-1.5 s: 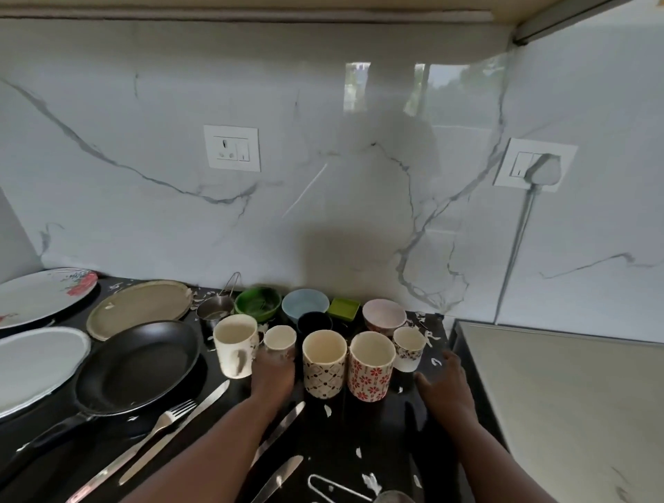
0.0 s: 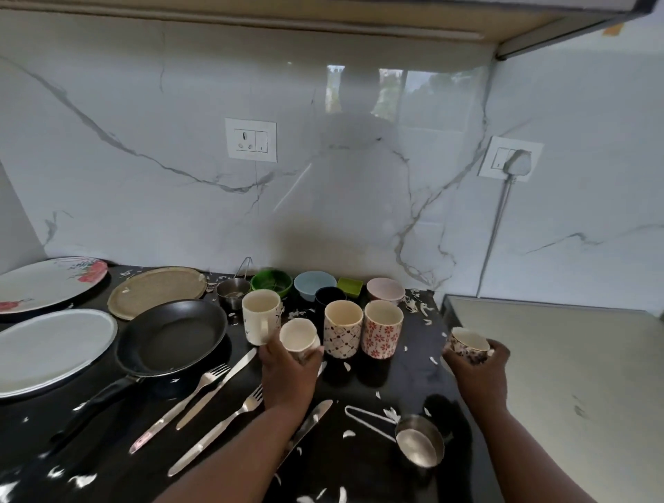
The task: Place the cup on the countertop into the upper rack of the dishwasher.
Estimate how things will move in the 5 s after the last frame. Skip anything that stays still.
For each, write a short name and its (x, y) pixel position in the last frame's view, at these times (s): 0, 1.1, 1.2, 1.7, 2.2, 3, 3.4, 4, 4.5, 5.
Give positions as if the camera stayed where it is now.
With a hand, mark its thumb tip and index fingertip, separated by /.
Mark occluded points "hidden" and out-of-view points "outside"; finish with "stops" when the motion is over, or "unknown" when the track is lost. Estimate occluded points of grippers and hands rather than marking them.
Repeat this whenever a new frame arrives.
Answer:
small white teacup with pink print: (299, 338) outside outside outside outside outside outside outside stops
small teacup with dark floral pattern: (469, 347) hidden hidden outside outside outside outside outside hidden hidden
left hand: (321, 350)/(278, 330) outside outside outside outside outside outside outside outside outside

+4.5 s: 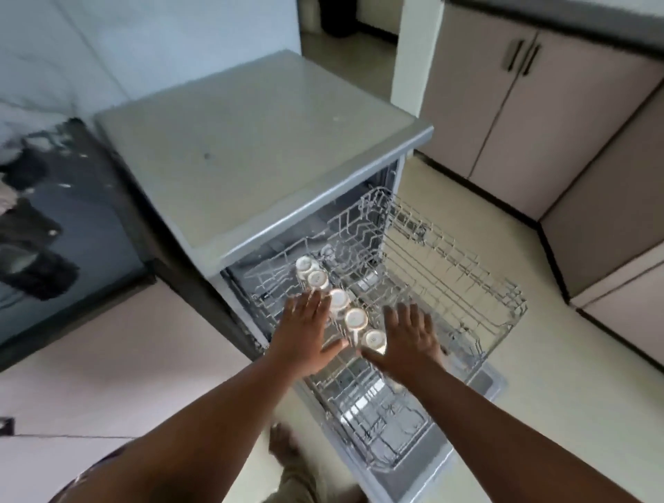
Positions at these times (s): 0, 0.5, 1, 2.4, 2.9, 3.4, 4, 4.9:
cream mug with black lattice pattern: hidden outside outside outside outside outside (159, 149) (293, 282)
mug with red flower pattern: hidden outside outside outside outside outside (258, 148) (348, 332)
left hand: (346, 337)/(327, 290) (175, 336)/(130, 279) outside outside outside outside (177, 184)/(134, 148) (295, 296)/(281, 260)
right hand: (359, 343)/(389, 297) (180, 335)/(216, 256) outside outside/(19, 152) outside outside (262, 138)/(253, 153) (340, 335)/(363, 326)

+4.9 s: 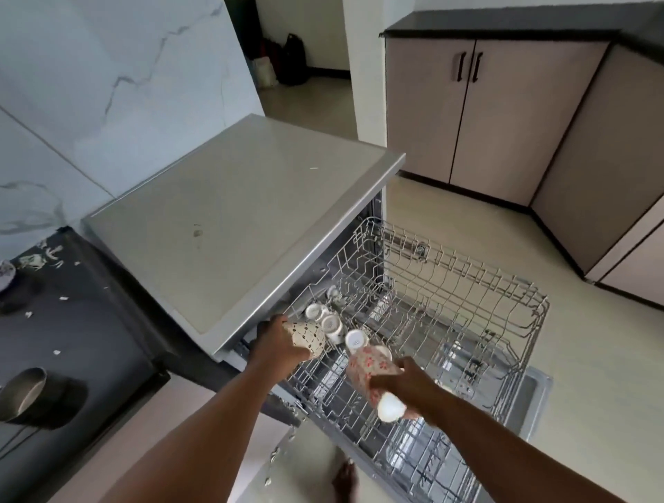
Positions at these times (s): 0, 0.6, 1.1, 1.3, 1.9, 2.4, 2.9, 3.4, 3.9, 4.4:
cream mug with black lattice pattern: (305, 339) (306, 352) (303, 348) (303, 347) (293, 348) stops
mug with red flower pattern: (375, 379) (324, 376) (313, 377) (317, 372) stops
left hand: (311, 354)/(288, 319) (305, 360)/(298, 329) (295, 365)/(299, 325) (303, 360)/(298, 320) (296, 391)/(271, 354) (137, 452)/(96, 405) outside outside outside outside
right hand: (367, 386)/(388, 367) (315, 390)/(329, 353) (301, 393)/(314, 350) (301, 384)/(318, 337) (305, 410)/(299, 344) (155, 461)/(134, 377) outside outside outside outside

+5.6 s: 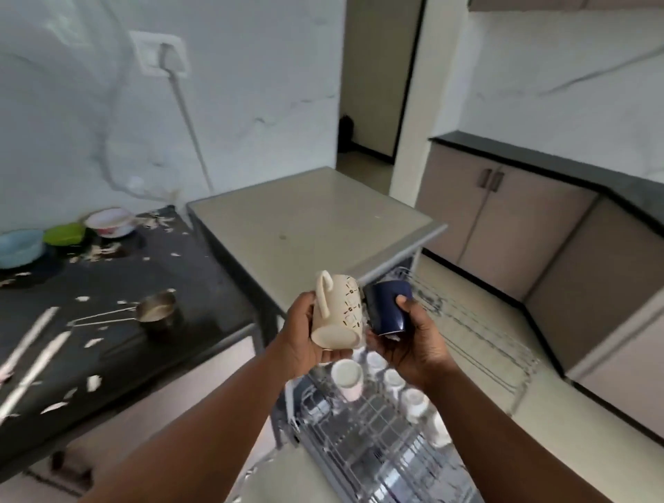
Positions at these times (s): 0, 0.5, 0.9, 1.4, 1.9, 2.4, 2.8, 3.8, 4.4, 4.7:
large cream mug with handle: (337, 310) (392, 374) (403, 396) (386, 407) (385, 416) (382, 404) stops
dark blue mug: (388, 307) (434, 384) (420, 432) (400, 436) (397, 441) (400, 445) (400, 445) hidden hidden hidden
left hand: (320, 293)/(345, 310) (413, 381)/(376, 369) (399, 414)/(395, 375) (400, 415)/(383, 384) (399, 418)/(381, 391) (409, 409)/(392, 379) (406, 390)/(387, 352) outside outside (32, 403)/outside
right hand: (389, 303)/(378, 306) (429, 379)/(439, 388) (422, 444)/(432, 415) (388, 441)/(415, 424) (381, 434)/(403, 432) (407, 423)/(426, 410) (408, 404)/(422, 366) outside/(147, 413) (25, 486)/(65, 382) (111, 355)/(129, 308)

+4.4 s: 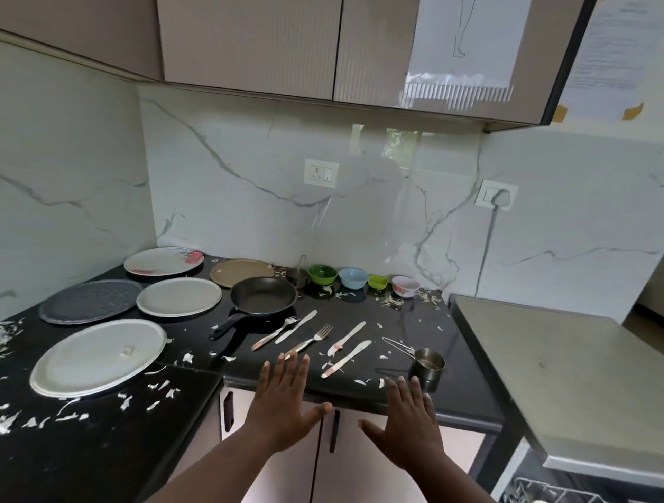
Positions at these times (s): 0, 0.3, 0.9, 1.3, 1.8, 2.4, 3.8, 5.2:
steel measuring cup with wire handle: (427, 365) (427, 365) (410, 340) (398, 334) (373, 287) (370, 289) (609, 439) outside
steel measuring cup with wire handle: (296, 277) (296, 277) (296, 277) (296, 277) (296, 277) (295, 265) (513, 368) outside
left hand: (328, 402)/(299, 350) (369, 371)/(344, 331) (377, 338)/(356, 312) (355, 288)/(339, 273) (313, 273)/(287, 253) (308, 267)/(283, 252) (513, 338)/(519, 357) outside
right hand: (360, 415)/(390, 371) (407, 372)/(423, 349) (421, 341)/(421, 322) (381, 337)/(408, 334) (371, 298)/(377, 277) (368, 299)/(376, 277) (586, 449)/(618, 433) outside

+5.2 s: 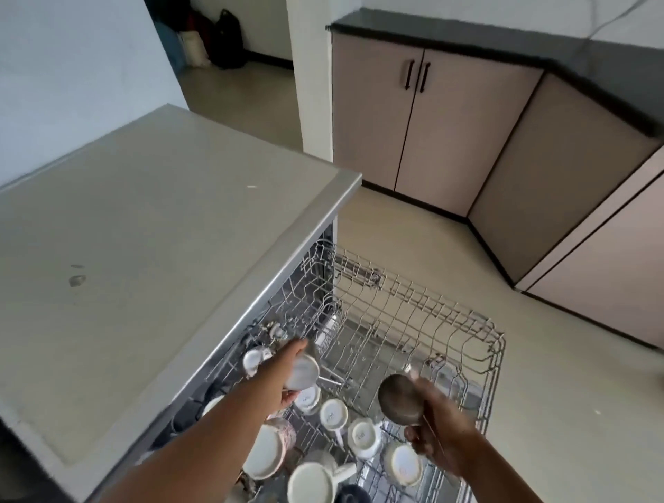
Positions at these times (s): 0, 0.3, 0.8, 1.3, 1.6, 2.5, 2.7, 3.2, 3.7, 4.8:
steel measuring cup with wire handle: (400, 399) (395, 381) (372, 385) (368, 383) (370, 382) hidden hidden hidden hidden hidden
steel measuring cup with wire handle: (301, 371) (313, 355) (304, 346) (304, 353) (307, 349) hidden hidden hidden hidden hidden
left hand: (307, 339)/(295, 363) (324, 321)/(310, 351) (304, 318)/(296, 345) (302, 322)/(278, 340) (304, 328)/(277, 331) (234, 469)/(218, 417) outside unknown
right hand: (404, 379)/(392, 402) (389, 375)/(390, 377) (362, 400)/(376, 361) (355, 398)/(372, 361) (355, 396)/(374, 364) (226, 452)/(240, 363) outside/(117, 429) unknown

